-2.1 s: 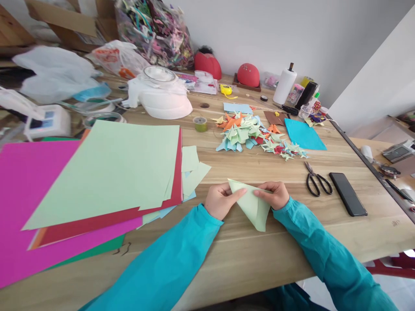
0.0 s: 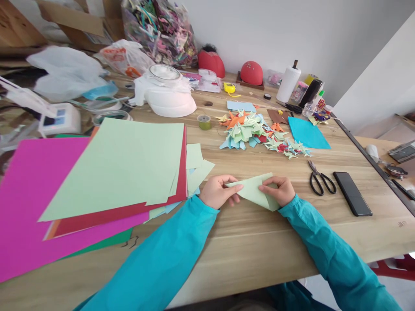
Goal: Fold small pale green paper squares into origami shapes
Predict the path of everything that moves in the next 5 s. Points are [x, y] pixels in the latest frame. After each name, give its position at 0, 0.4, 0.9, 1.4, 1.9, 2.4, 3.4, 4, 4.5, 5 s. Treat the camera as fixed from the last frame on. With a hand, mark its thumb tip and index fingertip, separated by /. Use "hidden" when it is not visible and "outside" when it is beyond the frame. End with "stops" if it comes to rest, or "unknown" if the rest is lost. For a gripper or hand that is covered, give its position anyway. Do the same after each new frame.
left hand: [246, 187]/[241, 187] [244, 187]/[243, 179] [242, 185]/[241, 185] [242, 184]/[239, 186] [236, 185]/[234, 188] [232, 185]/[232, 187] [259, 217]/[250, 195] stops
right hand: [258, 188]/[260, 188] [261, 187]/[262, 187] [262, 189]/[262, 189] [265, 182]/[266, 180] [260, 184]/[265, 195] [259, 186]/[261, 184] stops

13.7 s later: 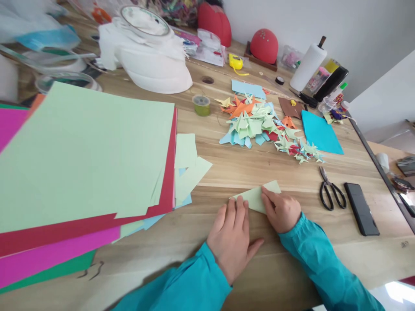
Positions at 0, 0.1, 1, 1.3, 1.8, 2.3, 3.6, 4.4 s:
left hand: [262, 236]/[248, 203] [263, 237]/[248, 203] [265, 234]/[245, 200] [259, 224]/[239, 194] [253, 203]/[243, 176] [250, 209]/[242, 179] [249, 240]/[259, 205] [253, 246]/[259, 212]
right hand: [264, 196]/[262, 188] [263, 196]/[262, 188] [265, 190]/[266, 193] stops

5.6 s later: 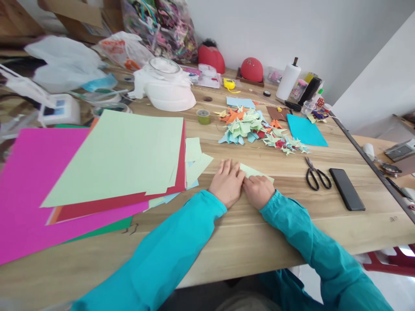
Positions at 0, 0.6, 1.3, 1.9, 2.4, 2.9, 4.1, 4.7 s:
folded pale green paper: [255, 175] [253, 172] [256, 180] [257, 183] [254, 174] stops
left hand: [242, 180]/[243, 174] [236, 173]/[244, 167] [236, 175]/[243, 166] [236, 175]/[244, 166] [241, 181]/[245, 172] [245, 182]/[246, 179] [240, 181]/[247, 167] [246, 173]/[244, 163]
right hand: [244, 183]/[243, 182] [240, 177]/[241, 167] [248, 196]/[246, 188] [255, 210]/[255, 210] [248, 185]/[244, 179] [250, 188]/[250, 190] [248, 188]/[248, 176] [248, 188]/[250, 180]

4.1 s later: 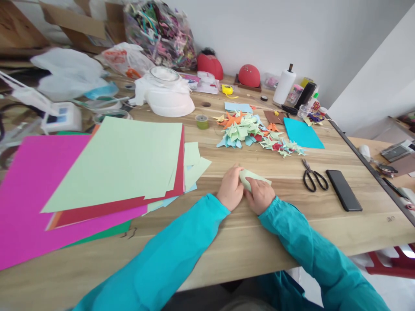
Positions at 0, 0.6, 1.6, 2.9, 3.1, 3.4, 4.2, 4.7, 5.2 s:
folded pale green paper: [252, 177] [251, 175] [251, 175] [248, 171] [250, 171] [253, 168] [252, 168] [249, 170] [242, 171]
left hand: [238, 183]/[245, 170] [244, 175]/[241, 166] [243, 183]/[247, 182] [249, 185]/[254, 182] [247, 183]/[254, 180] [234, 174]/[238, 175] [237, 172]/[239, 169] [247, 187]/[252, 186] [252, 192]/[255, 193]
right hand: [245, 190]/[245, 179] [246, 190]/[248, 183] [258, 180]/[254, 179] [254, 183]/[250, 185] [256, 181]/[252, 183] [266, 174]/[262, 175] [269, 173]/[266, 172] [257, 182]/[252, 181] [255, 183]/[250, 183]

